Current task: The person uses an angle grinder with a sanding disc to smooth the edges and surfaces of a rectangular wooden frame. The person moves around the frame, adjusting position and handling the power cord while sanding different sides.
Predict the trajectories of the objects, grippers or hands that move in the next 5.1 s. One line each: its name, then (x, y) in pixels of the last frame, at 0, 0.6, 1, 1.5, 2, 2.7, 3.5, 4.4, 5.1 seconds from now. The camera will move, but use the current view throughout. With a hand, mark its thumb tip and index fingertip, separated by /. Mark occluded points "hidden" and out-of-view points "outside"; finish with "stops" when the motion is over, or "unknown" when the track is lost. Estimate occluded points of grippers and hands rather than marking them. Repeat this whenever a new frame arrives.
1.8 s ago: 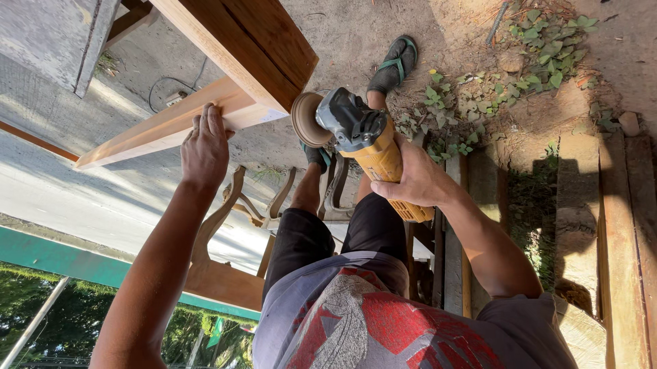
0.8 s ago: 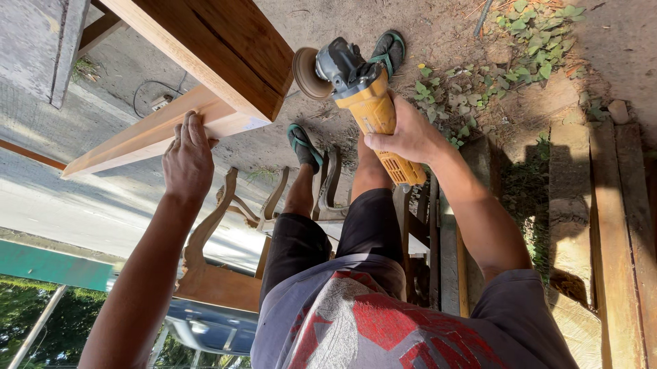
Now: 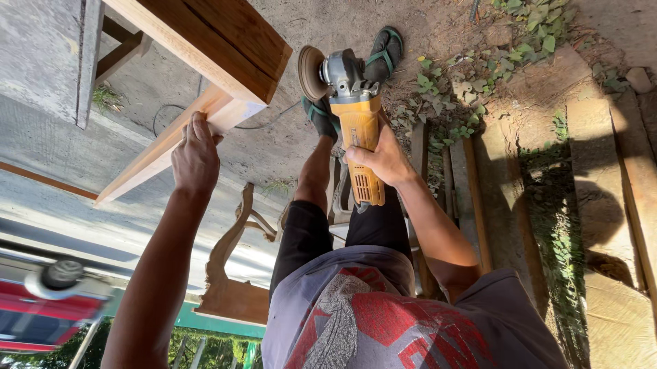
yellow angle grinder: (355, 121) (327, 148) (338, 104) (368, 146) (348, 132) (177, 116) outside outside (17, 307)
grinder's black power cord: (269, 123) (269, 123) (269, 123) (269, 123) (269, 123) (336, 206) (200, 258) (106, 307) (107, 293)
left hand: (216, 133)/(198, 114) (217, 131)/(200, 117) (218, 126)/(200, 113) (232, 135)/(192, 106) (336, 220)/(311, 194) (344, 221)/(325, 196) (212, 269)/(213, 268) (121, 313)/(124, 307) (99, 291)/(102, 286)
right hand: (347, 151)/(350, 117) (317, 180)/(322, 150) (325, 129)/(330, 106) (351, 166)/(360, 146) (329, 154)/(344, 127) (196, 166)/(175, 86) outside outside/(2, 333) (19, 311)/(25, 300)

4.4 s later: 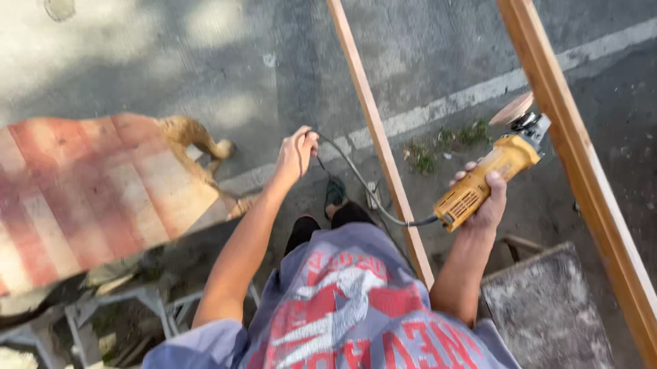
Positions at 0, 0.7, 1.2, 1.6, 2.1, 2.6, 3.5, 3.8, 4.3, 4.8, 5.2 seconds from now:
yellow angle grinder: (495, 169) outside outside outside outside outside (351, 47) (362, 78) (383, 133) (402, 194) (430, 267)
grinder's black power cord: (344, 159) (314, 148) (331, 125) (324, 83) (333, 43) (332, 55) (327, 135) (329, 171) (327, 214) (307, 245) (306, 286)
left hand: (312, 152)/(314, 158) (295, 24)/(296, 32) (318, 30)/(318, 40) (332, 21)/(334, 31) (336, 1)/(334, 8) (341, 17)/(335, 27) (342, 84)/(337, 95) (339, 125)/(331, 135) (339, 171)/(327, 179) (359, 195)/(355, 199) (382, 215)/(376, 217)
right hand: (493, 187)/(485, 173) outside outside outside outside outside (345, 45)/(347, 52) (356, 74)/(358, 81) (375, 132)/(376, 138) (396, 190)/(397, 197) (422, 259)/(424, 270)

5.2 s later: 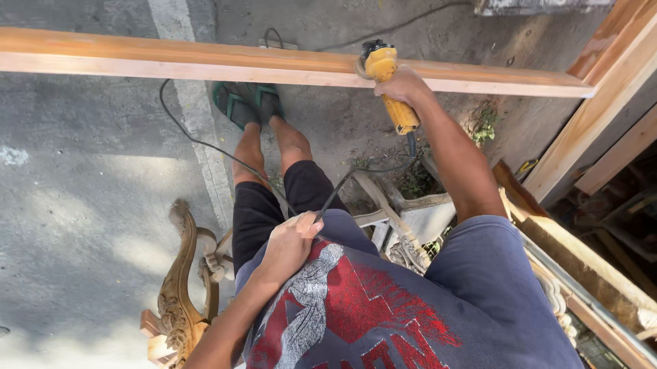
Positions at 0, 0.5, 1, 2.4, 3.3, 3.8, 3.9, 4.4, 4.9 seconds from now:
yellow angle grinder: (389, 82) (497, 95) (597, 109) (602, 111) (591, 107) (502, 107) (481, 111) (588, 132) outside
grinder's black power cord: (331, 197) (367, 209) (421, 193) (320, 110) (320, 110) (320, 110) (320, 110) (320, 110) (443, 139)
left hand: (318, 222)/(316, 220) (415, 202)/(407, 197) (507, 183)/(496, 166) (609, 117)/(589, 113) (600, 112)/(579, 111) (510, 108)/(495, 106) (489, 108)/(474, 108) (604, 153)/(580, 128) (542, 160)/(540, 156)
right hand: (376, 93)/(386, 87) (487, 100)/(496, 96) (584, 115)/(599, 113) (603, 128)/(604, 111) (591, 123)/(592, 105) (507, 128)/(499, 103) (489, 132)/(476, 106) (578, 167)/(583, 130) outside

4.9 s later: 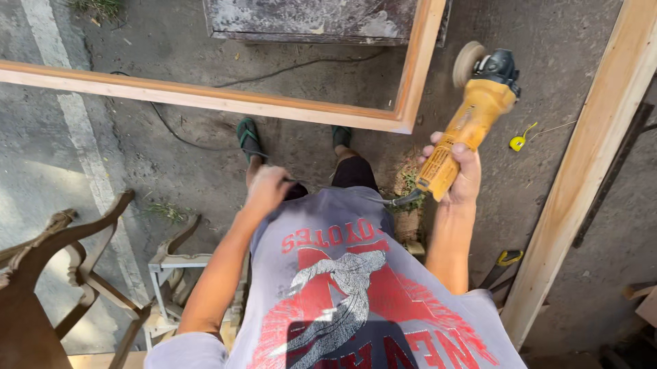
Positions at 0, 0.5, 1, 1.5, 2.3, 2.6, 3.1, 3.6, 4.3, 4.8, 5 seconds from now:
yellow angle grinder: (472, 118) (604, 70) outside outside outside outside (513, 0) (469, 46) (446, 111) (448, 120) (449, 112)
grinder's black power cord: (298, 181) (278, 206) (296, 215) (364, 179) (500, 104) (497, 54) (436, 114) stops
white extension socket box: (142, 86) (142, 86) (236, 133) (488, 258) (624, 225) (413, 156) stops
left hand: (290, 185)/(287, 180) (180, 268)/(185, 271) outside outside (646, 173)/(650, 175) (563, 87)/(551, 90) outside/(508, 5) (492, 40)/(456, 60) (464, 109)/(440, 118) (464, 120)/(442, 127) (467, 112)/(443, 120)
right hand: (458, 151)/(450, 131) (596, 96)/(576, 73) outside outside outside outside (556, 11)/(521, 5) (495, 61)/(470, 47) (475, 119)/(449, 105) (477, 124)/(449, 111) (478, 120)/(453, 104)

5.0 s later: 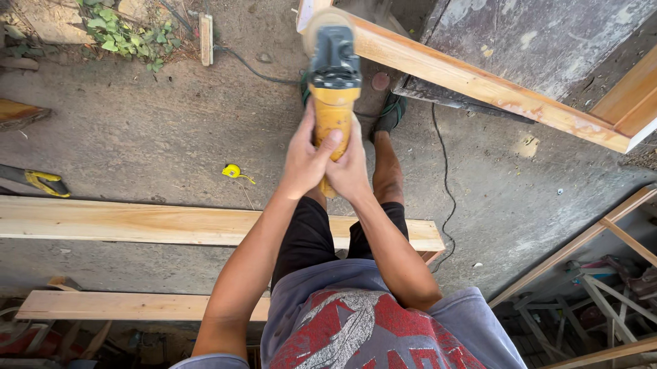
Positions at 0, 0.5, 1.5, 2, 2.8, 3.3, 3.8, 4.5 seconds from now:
yellow angle grinder: (334, 103) (357, 108) (400, 123) (342, 106) (322, 109) (429, 136) (481, 149) (517, 161)
left hand: (340, 132)/(317, 92) (361, 133)/(338, 95) (405, 149)/(385, 109) (347, 133)/(327, 95) (328, 137)/(310, 100) (433, 161)/(414, 123) (479, 173)/(462, 133) (523, 183)/(503, 147)
right hand: (315, 147)/(341, 108) (334, 146)/(362, 108) (374, 158)/(404, 126) (325, 146)/(354, 108) (309, 153)/(338, 110) (404, 167)/(431, 138) (453, 177)/(474, 152) (498, 186)/(520, 163)

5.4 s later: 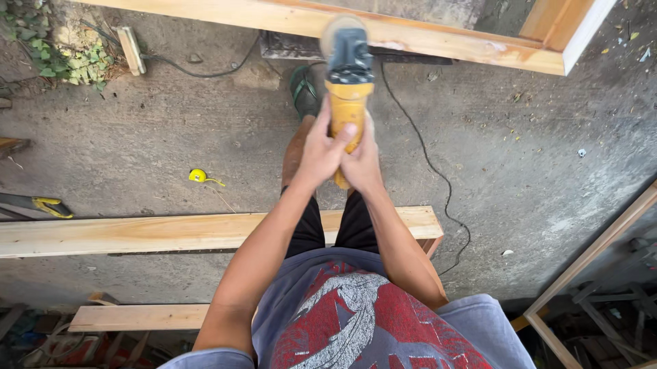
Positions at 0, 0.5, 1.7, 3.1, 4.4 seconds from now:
yellow angle grinder: (348, 100) (277, 80) (497, 109) (518, 124) (515, 122)
left hand: (352, 123)/(334, 90) (285, 106)/(271, 74) (499, 132)/(480, 96) (533, 147)/(511, 113) (522, 143)/(497, 108)
right hand: (337, 135)/(358, 101) (275, 124)/(301, 82) (474, 141)/(500, 115) (500, 156)/(525, 128) (493, 151)/(517, 124)

